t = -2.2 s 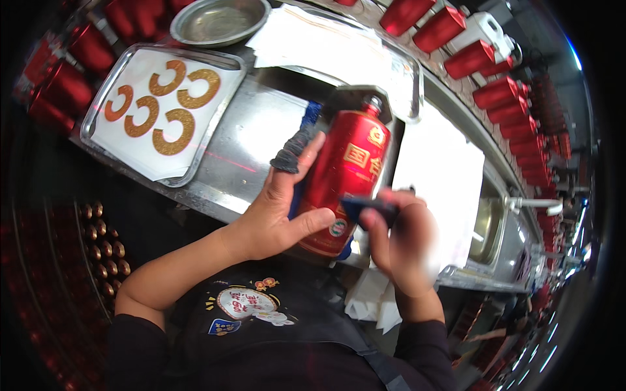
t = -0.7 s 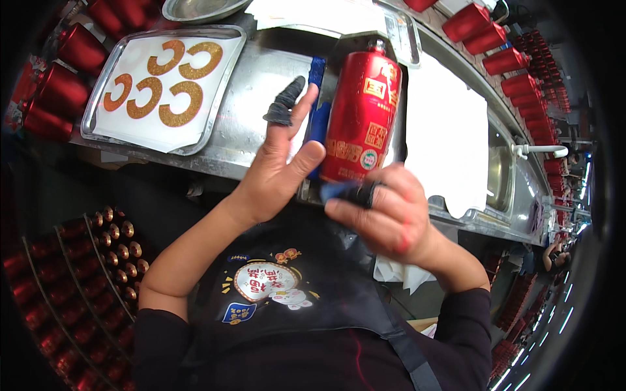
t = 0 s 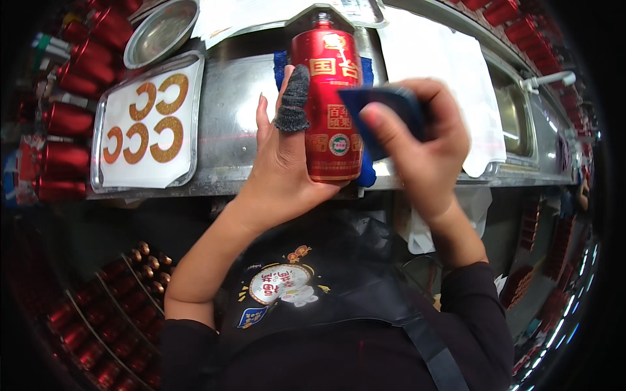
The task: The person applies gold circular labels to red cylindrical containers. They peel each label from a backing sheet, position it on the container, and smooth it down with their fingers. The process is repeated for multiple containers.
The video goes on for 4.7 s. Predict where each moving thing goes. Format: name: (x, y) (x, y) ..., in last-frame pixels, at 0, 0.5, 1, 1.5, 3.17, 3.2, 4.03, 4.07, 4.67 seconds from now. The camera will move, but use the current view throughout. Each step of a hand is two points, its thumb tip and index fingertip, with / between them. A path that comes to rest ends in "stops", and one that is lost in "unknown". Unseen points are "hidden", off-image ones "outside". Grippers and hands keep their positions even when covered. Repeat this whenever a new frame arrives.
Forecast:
blue plastic scraper: (379, 115) (360, 152) (372, 143) (354, 160) (351, 22) (359, 18) (338, 219) (342, 208) (385, 166)
left hand: (335, 178)/(296, 75) (333, 183)/(291, 89) (330, 169)/(301, 95) (339, 172)/(308, 91) (334, 183)/(283, 103) (332, 184)/(283, 105) (330, 188)/(297, 113) (330, 189)/(300, 116) (336, 190)/(307, 114)
right hand: (366, 114)/(382, 94) (358, 145)/(369, 140) (369, 128)/(379, 124) (341, 168)/(352, 156) (340, 87)/(343, 68) (341, 61)/(346, 43) (354, 173)/(359, 166) (357, 178)/(363, 170) (389, 144)/(397, 145)

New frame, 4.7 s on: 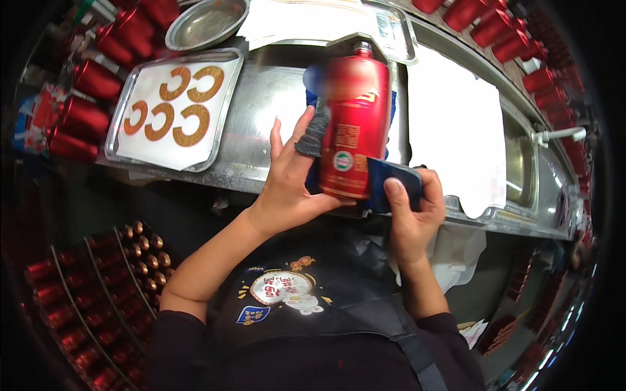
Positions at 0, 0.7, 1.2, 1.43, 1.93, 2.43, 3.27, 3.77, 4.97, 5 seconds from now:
red bottle with gold lettering: (353, 123) (357, 125) (365, 121) (386, 134) (128, 293) (178, 290) hidden hidden hidden hidden
blue plastic scraper: (392, 186) (394, 160) (403, 222) hidden hidden hidden (249, 219) (386, 179) hidden hidden
plain red bottle: hidden hidden hidden hidden hidden hidden outside outside (254, 12) (252, 22)
left hand: (344, 200)/(332, 126) (347, 201)/(311, 131) (376, 32)/(352, 39) (385, 60)/(380, 56) (132, 299)/(126, 299) (178, 288)/(178, 291) (123, 100)/(109, 94) outside outside outside
right hand: (400, 166)/(407, 168) (401, 150)/(411, 146) (385, 188)/(407, 150) (356, 198)/(389, 147) (203, 259)/(168, 202) (245, 225)/(217, 176) (237, 188)/(225, 171) (393, 146)/(391, 129) (367, 132)/(375, 102) (353, 127)/(366, 89)

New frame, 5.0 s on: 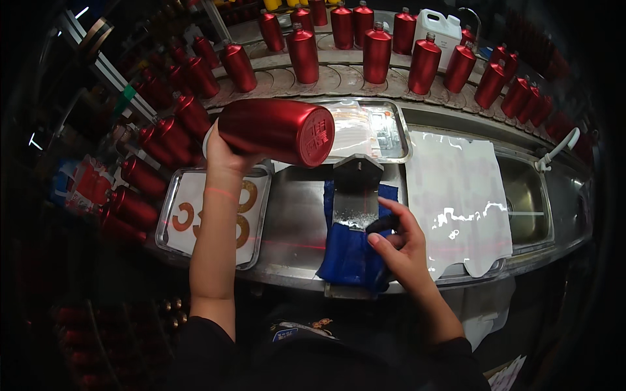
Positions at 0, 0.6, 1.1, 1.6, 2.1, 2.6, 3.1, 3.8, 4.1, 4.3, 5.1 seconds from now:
blue plastic scraper: hidden (356, 301) (448, 292) (451, 295) (526, 253) (495, 217) (548, 304) (523, 275) (522, 217) (532, 216) (530, 206)
plain red bottle: (275, 131) (308, 204) (275, 212) (267, 212) (280, 222) (282, 221) (273, 223) (268, 224) (269, 222) (276, 225) (289, 224)
white cover sheet: (458, 203) (458, 203) (458, 203) (455, 212) (488, 196) (482, 173) (545, 266) (477, 311) stops
left hand: (229, 105)/(244, 99) (228, 215)/(257, 179) (305, 237)/(278, 194) (302, 246)/(270, 199) (305, 254)/(276, 202) (304, 250)/(276, 203) (285, 242)/(256, 197) (274, 241)/(243, 198) (277, 246)/(245, 204) (285, 250)/(248, 202) (307, 253)/(266, 200)
right hand: (372, 239)/(380, 203) (328, 274)/(340, 225) (433, 269)/(437, 249) (436, 277)/(436, 268) (537, 228)/(539, 230) (498, 187)/(500, 189) (563, 286)/(564, 280) (537, 255)/(539, 249) (525, 200)/(527, 201) (524, 190)/(519, 197) (518, 179)/(513, 185)

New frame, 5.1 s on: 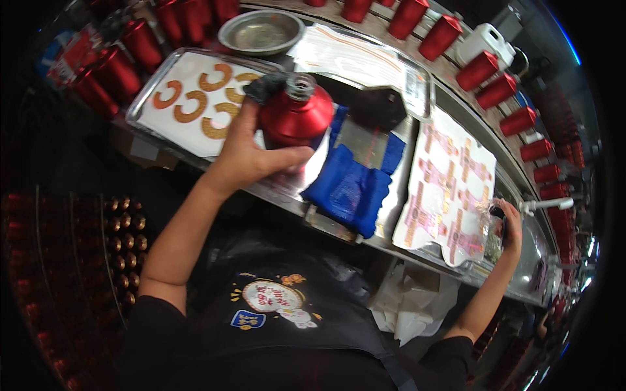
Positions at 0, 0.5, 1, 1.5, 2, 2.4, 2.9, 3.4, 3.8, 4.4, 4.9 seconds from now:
blue plastic scraper: (505, 233) (448, 164) (393, 164) (391, 171) (395, 161) (418, 179) (409, 240) (400, 233) (389, 187) (374, 159) hidden
plain red bottle: (294, 122) (319, 120) (323, 129) (323, 129) (323, 129) (323, 129) (323, 129) (323, 129) (323, 129) (323, 129) (323, 118)
gold C-shaped label: (215, 76) (215, 76) (215, 76) (179, 62) (347, 31) (394, 56) (411, 102) (374, 164) (366, 137) (343, 112) (339, 115)
left hand: (307, 156)/(284, 85) (311, 143)/(289, 74) (192, 80)/(172, 69) (170, 68)/(168, 61) (337, 6)/outside (391, 48)/(380, 9) (409, 93)/(405, 52) (362, 180)/(356, 126) (322, 152)/(306, 107) (298, 109)/(283, 85) (314, 113)/(303, 81)
right hand: (504, 203)/(497, 206) (458, 132)/(441, 135) (402, 135)/(390, 133) (378, 132)/(372, 135) (387, 105)/(368, 99) (430, 101)/(394, 81) (412, 170)/(357, 180) (402, 178)/(378, 170) (377, 145)/(385, 109) (361, 105)/(382, 67) (351, 108)/(371, 68)

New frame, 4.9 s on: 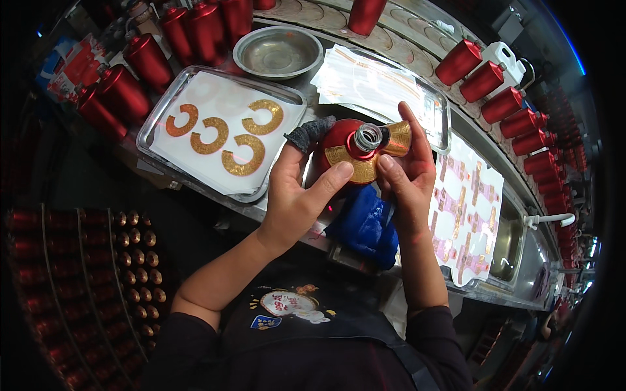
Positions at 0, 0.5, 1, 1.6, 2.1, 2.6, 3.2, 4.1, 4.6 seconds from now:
blue plastic scraper: hidden hidden hidden hidden (386, 190) (386, 190) (377, 184) (388, 208) hidden
plain red bottle: (348, 158) (347, 155) (344, 156) (354, 154) (347, 154) (340, 147) (336, 158) (338, 167) (331, 170)
gold C-shaped label: (366, 158) (364, 158) (363, 158) (374, 159) (364, 156) (349, 145) (340, 153) (341, 165) (337, 168)
left hand: (347, 166)/(333, 125) (348, 167)/(334, 124) (359, 167)/(342, 125) (354, 197)/(339, 162) (351, 200)/(338, 165) (358, 196)/(359, 172) (358, 197)/(345, 122) (340, 177)/(344, 120) (347, 177)/(350, 134)
right hand: (380, 159)/(398, 109) (376, 160)/(397, 106) (378, 151)/(396, 100) (379, 156)/(398, 106) (376, 151)/(391, 102) (378, 134)/(384, 93) (368, 148)/(382, 99) (386, 158)/(398, 118) (369, 173)/(369, 139)

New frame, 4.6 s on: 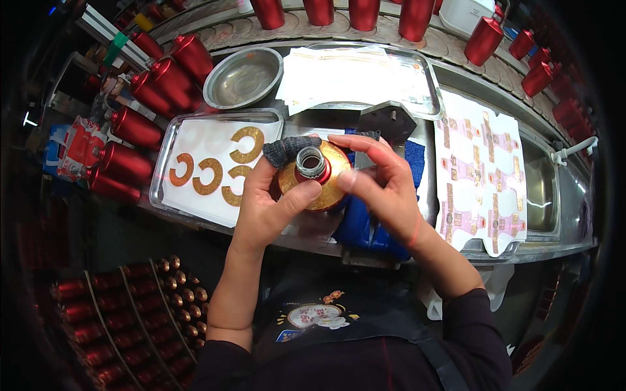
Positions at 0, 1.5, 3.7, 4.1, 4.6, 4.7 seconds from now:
blue plastic scraper: hidden (369, 168) (328, 214) (357, 188) (343, 183) (340, 183)
plain red bottle: (313, 180) (314, 178) (329, 169) stops
gold C-shaped label: (314, 178) (314, 176) (331, 166) stops
left hand: (315, 188)/(310, 142) (324, 192)/(308, 139) (361, 189)/(314, 146) (343, 205)/(302, 134) (355, 206)/(316, 141) (353, 196)/(307, 139)
right hand: (341, 175)/(334, 139) (362, 146)/(368, 125) (353, 210)/(334, 209) (360, 188)/(357, 179) (351, 191)/(343, 187) (349, 193)/(341, 187)

